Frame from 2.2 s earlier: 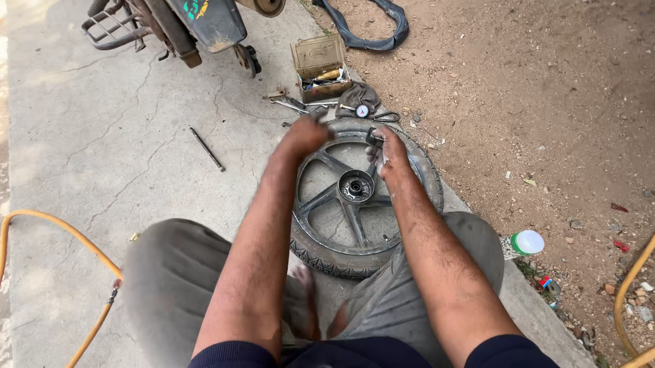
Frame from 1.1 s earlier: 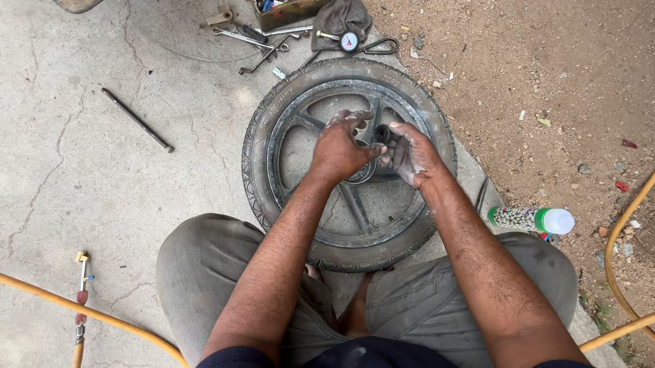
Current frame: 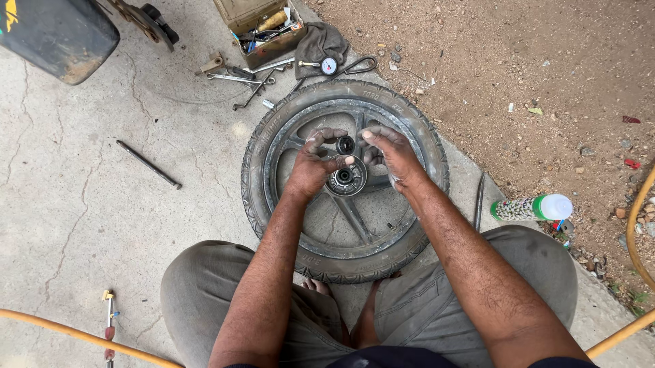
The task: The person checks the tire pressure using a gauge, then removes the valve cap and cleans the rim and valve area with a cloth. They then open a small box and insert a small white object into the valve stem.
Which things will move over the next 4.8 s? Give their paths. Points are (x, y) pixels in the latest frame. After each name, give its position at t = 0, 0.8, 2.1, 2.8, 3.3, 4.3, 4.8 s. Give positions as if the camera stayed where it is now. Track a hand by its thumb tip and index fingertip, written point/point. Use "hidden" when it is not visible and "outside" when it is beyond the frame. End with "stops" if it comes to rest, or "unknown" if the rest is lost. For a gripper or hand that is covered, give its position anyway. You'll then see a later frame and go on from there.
small black cylindrical hub spacer: (345, 145) (335, 144) (329, 159) (330, 161) (334, 161) (329, 168) (327, 168)
left hand: (354, 163)/(345, 137) (346, 158)/(336, 136) (344, 173)/(327, 156) (342, 174)/(322, 154) (345, 174)/(332, 158) (337, 180)/(327, 163) (337, 181)/(326, 163)
right hand: (366, 135)/(362, 136) (366, 136)/(361, 136) (361, 155)/(359, 147) (365, 151)/(365, 148) (425, 86)/(471, 12) (387, 118)/(382, 110) (383, 122)/(378, 114)

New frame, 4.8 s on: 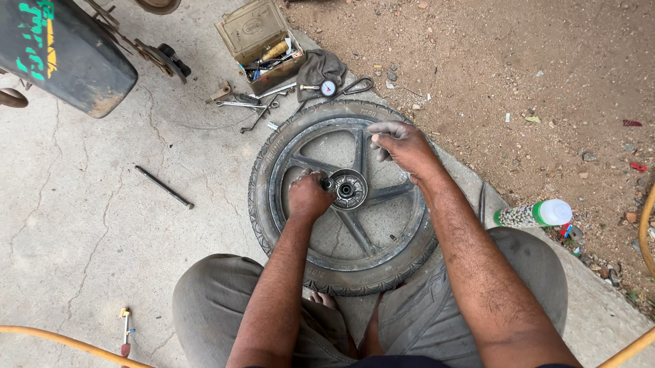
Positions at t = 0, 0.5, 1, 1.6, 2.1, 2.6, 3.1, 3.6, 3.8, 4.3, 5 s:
small black cylindrical hub spacer: (325, 184) (325, 185) (325, 185) (326, 184) (334, 192) (343, 195) stops
left hand: (335, 196)/(324, 179) (335, 198)/(324, 180) (335, 199)/(325, 180) (335, 196)/(324, 179) (341, 201)/(331, 190) (346, 205)/(337, 192) (343, 203)/(341, 189) (342, 202)/(342, 191) (342, 202)/(341, 192) (347, 205)/(341, 194) (346, 207)/(341, 190)
right hand: (374, 139)/(370, 132) (375, 144)/(370, 136) (374, 144)/(370, 139) (375, 146)/(370, 139) (378, 154)/(375, 148) (381, 164)/(381, 157) stops

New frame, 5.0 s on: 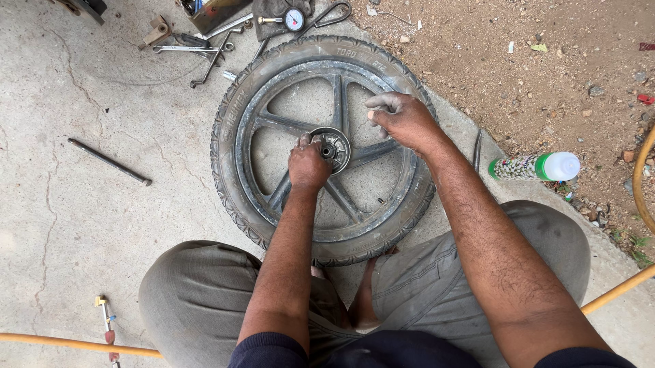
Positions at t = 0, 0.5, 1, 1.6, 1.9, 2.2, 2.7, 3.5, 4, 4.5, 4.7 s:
small orange and yellow box: hidden hidden hidden hidden hidden hidden hidden hidden (356, 12) (405, 13) (409, 85)
left hand: (327, 163)/(320, 144) (325, 166)/(314, 142) (325, 154)/(315, 132) (326, 158)/(309, 137) (314, 151)/(299, 132) (331, 136)/(324, 121) (330, 110)/(315, 118) (335, 107)/(322, 116) (293, 118)/(281, 126) (274, 122)/(302, 127) (284, 126)/(302, 134)
right hand: (368, 117)/(368, 106) (369, 126)/(370, 114) (367, 114)/(367, 102) (362, 127)/(364, 115) (363, 126)/(365, 113) (362, 126)/(365, 114) (361, 126)/(362, 113) (367, 121)/(368, 107) (369, 95)/(371, 82) (401, 31)/(400, 27) (420, 92)/(423, 87)

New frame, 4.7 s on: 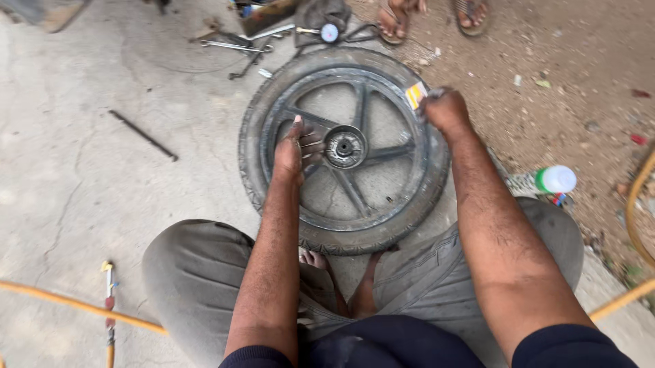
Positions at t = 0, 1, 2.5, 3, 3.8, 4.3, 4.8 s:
dirty grey cloth: (320, 15) (320, 15) hidden (327, 146) (352, 149) (343, 143) (291, 153)
left hand: (299, 119)/(313, 130) (245, 123)/(208, 132) (245, 115)/(215, 121) (262, 123)/(295, 116) (283, 132)/(297, 124) (330, 136)/(313, 135) (266, 132)/(263, 129)
right hand: (425, 103)/(428, 99) (332, 53)/(337, 41) unknown

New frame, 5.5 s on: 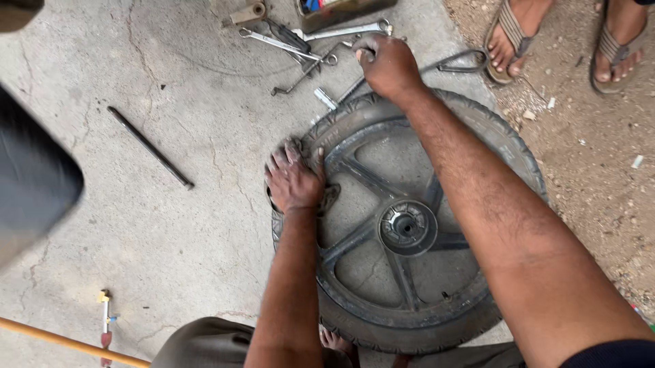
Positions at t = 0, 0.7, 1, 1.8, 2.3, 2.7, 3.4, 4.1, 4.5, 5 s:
motorcycle wheel with tire: (407, 223) (407, 223) (407, 223) (407, 223) (407, 223) (407, 223) (407, 223) (407, 223) (397, 214) (390, 196)
dirty grey cloth: (312, 184) (316, 185) (310, 174) (346, 225) (346, 225) (346, 225) (338, 212) (365, 202) (293, 203) (293, 193)
dial tire pressure gauge: (366, 53) (382, 64) stops
thin L-shaped metal key: hidden hidden hidden (449, 209) (431, 211) (425, 213) (445, 208) (550, 254) (545, 269) (545, 269)
left hand: (321, 149)/(284, 139) (322, 154)/(292, 144) (315, 138)/(282, 131) (393, 239)/(383, 226) (398, 236)/(388, 222) (402, 234)/(391, 220) (386, 197)/(372, 194) (387, 189)/(365, 188) (245, 190)/(234, 198) (255, 225)/(275, 213)
right hand: (359, 54)/(360, 48) (324, 7)/(323, 7) (404, 55)/(409, 50) (446, 195)/(444, 198) (429, 199)/(430, 197) (431, 194)/(428, 196) (445, 189)/(442, 194) (543, 237)/(547, 230) (517, 220)/(536, 221) (433, 233)/(429, 200)

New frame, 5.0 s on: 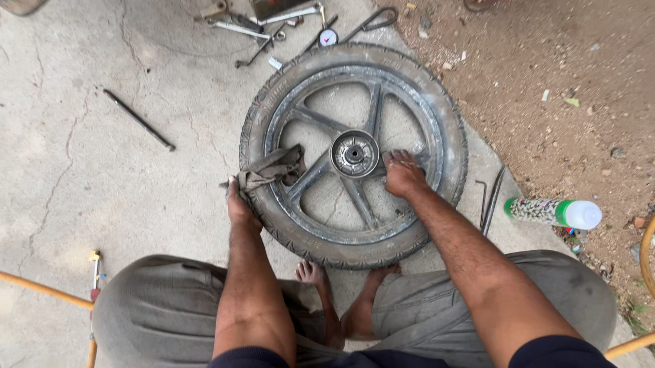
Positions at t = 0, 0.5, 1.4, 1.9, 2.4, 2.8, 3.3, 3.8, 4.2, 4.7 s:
motorcycle wheel with tire: (353, 154) (319, 132) (419, 119) (425, 149) (498, 184) (485, 192) (469, 144) (352, 104) (327, 94) (363, 161)
small black cylindrical hub spacer: (354, 154) (354, 154) hidden hidden hidden hidden hidden (400, 132) (444, 128) (504, 123)
dirty grey cloth: (271, 169) (180, 30) (497, 136) stops
left hand: (230, 182)/(249, 175) (206, 86)/(187, 78) outside outside/(590, 12) (408, 192)/(368, 171) (371, 196)/(345, 190) (371, 154)/(349, 126) (383, 162)/(276, 48) (368, 116)/(232, 31) (346, 195)/(276, 159)
right hand: (392, 181)/(387, 153) (355, 176)/(361, 148) (451, 119)/(421, 109) (472, 117)/(433, 107) (533, 171)/(494, 149) (524, 181)/(486, 163) (493, 137)/(459, 127) (403, 99)/(391, 101) (394, 124)/(389, 132) (498, 92)/(494, 90)

